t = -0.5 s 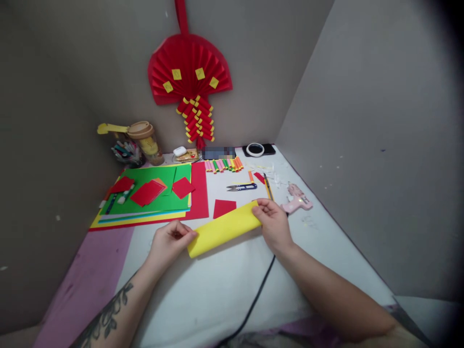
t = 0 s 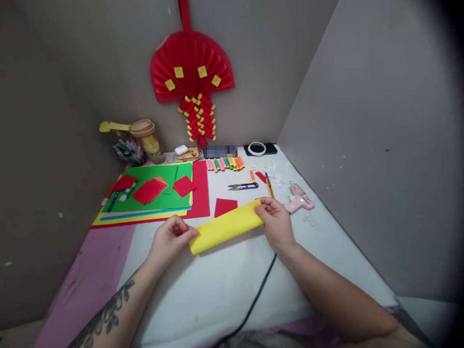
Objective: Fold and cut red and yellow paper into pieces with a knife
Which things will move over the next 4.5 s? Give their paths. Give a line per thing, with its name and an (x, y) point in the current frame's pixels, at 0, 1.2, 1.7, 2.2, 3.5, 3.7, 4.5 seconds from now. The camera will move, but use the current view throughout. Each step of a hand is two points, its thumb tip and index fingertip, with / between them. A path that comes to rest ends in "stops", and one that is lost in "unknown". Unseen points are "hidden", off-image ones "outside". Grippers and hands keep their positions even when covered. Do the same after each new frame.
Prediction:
folded yellow paper: (226, 227) (213, 239) (211, 240) (203, 243) (214, 238) stops
left hand: (196, 231)/(183, 232) (188, 234)/(178, 231) (187, 234)/(191, 233) unknown
right hand: (255, 206)/(256, 202) (241, 223)/(241, 218) (240, 226)/(237, 219) (213, 252)/(212, 241) (163, 311)/(174, 270) (177, 307)/(186, 264) (249, 260)/(248, 240)

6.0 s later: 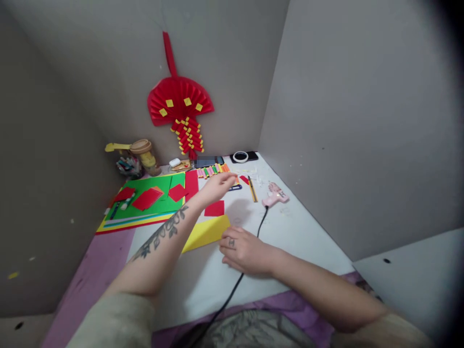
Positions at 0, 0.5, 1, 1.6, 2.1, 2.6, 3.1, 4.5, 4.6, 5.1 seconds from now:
folded yellow paper: (206, 233) (201, 232) (201, 237) (202, 244) (186, 238) (160, 203) (165, 202) (168, 208) (165, 208) (163, 202)
stack of colored paper sheets: (151, 201) (151, 201) (151, 201) (151, 201) (151, 201) (151, 201) (152, 201) (165, 205) (161, 205) (156, 205)
left hand: (231, 181)/(232, 179) (210, 257)/(209, 232) (180, 276)/(180, 265) (180, 255)/(175, 242) (162, 249)/(163, 238) (141, 217)/(129, 206) (142, 217)/(141, 207) (139, 199)/(132, 193) (142, 200)/(134, 192) (153, 216)/(146, 202)
right hand: (223, 261)/(223, 254) (212, 278)/(206, 242) (234, 254)/(231, 237) (224, 235)/(227, 233) (215, 222)/(221, 222) (194, 185)/(196, 186) (188, 200)/(183, 191) (193, 200)/(190, 192) (189, 200)/(187, 192) (183, 195)/(182, 190)

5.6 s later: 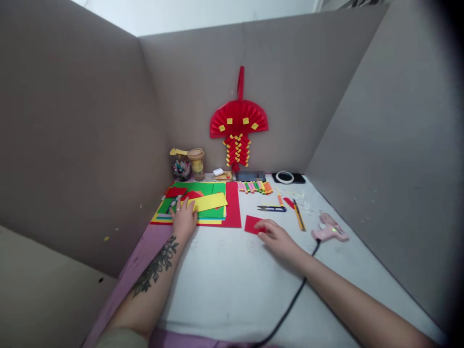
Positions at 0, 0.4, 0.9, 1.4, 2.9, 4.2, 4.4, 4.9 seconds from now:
folded yellow paper: (206, 203) (205, 202) (205, 198) (202, 201) (203, 199) (201, 203) (201, 203) (211, 195)
left hand: (196, 211)/(195, 203) (215, 207)/(213, 199) (215, 212)/(215, 209) (214, 215)/(214, 209) (215, 224)/(218, 219) (212, 214)/(207, 209) (210, 214)/(207, 209) (213, 214)/(213, 206)
right hand: (260, 232)/(255, 229) (251, 239)/(243, 230) (253, 245)/(246, 239) (248, 246)/(244, 243) (247, 257)/(241, 250) (247, 254)/(242, 253) (248, 255)/(243, 253) (253, 244)/(249, 234)

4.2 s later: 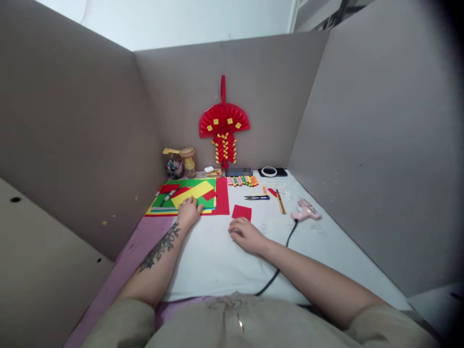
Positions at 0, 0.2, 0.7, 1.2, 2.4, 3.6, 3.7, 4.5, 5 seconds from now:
folded yellow paper: (192, 194) (192, 194) (200, 184) (218, 202) (228, 203) (229, 210) (227, 213) (226, 219) (224, 219)
red paper square: (241, 213) (241, 213) (241, 211) (241, 212) (228, 197) stops
left hand: (202, 205)/(198, 201) (201, 205)/(198, 201) (202, 201)/(202, 195) (216, 216)/(218, 212) (221, 224)/(226, 212) (227, 232)/(232, 223) (226, 234)/(232, 227) (215, 248)/(215, 241) (208, 233)/(204, 236)
right hand: (233, 234)/(229, 233) (234, 234)/(229, 233) (239, 226)/(235, 218) (241, 221)/(245, 202) (261, 197)/(257, 196) (252, 211)/(249, 201) (242, 223)/(234, 213) (241, 234)/(239, 227) (248, 223)/(246, 215)

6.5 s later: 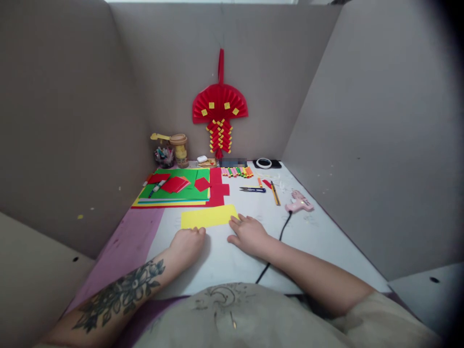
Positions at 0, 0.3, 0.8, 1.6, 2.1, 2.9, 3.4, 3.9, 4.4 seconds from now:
yellow utility knife: (276, 193) (276, 193) (276, 193) (275, 192) (265, 195) (240, 203) (244, 208) (243, 214) (243, 217)
left hand: (196, 239)/(199, 239) (190, 241)/(192, 237) (197, 223)/(194, 219) (200, 227)/(196, 212) (196, 226)/(194, 212) (172, 229)/(181, 215) (221, 225)/(223, 211) (217, 229)/(217, 211) (217, 225)/(221, 212)
right hand: (228, 238)/(230, 225) (234, 229)/(239, 227) (249, 202)/(255, 205) (273, 193)/(272, 186) unknown

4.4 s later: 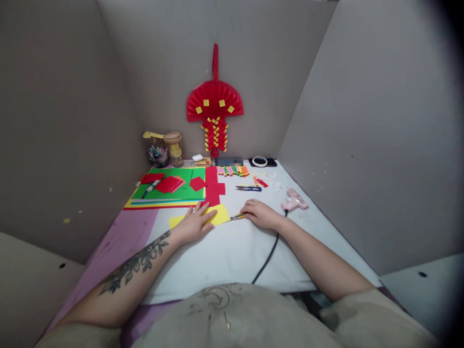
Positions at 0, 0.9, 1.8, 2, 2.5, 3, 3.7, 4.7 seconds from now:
yellow utility knife: (239, 217) (239, 220) (236, 223) (234, 224) (231, 226) (231, 226) (227, 218) (223, 220)
right hand: (244, 214)/(239, 215) (245, 219)/(239, 220) (242, 225)/(236, 226) (240, 226)/(234, 227) (237, 228)/(230, 228) (238, 228)/(230, 229) (234, 218)/(228, 217) (229, 221)/(224, 220)

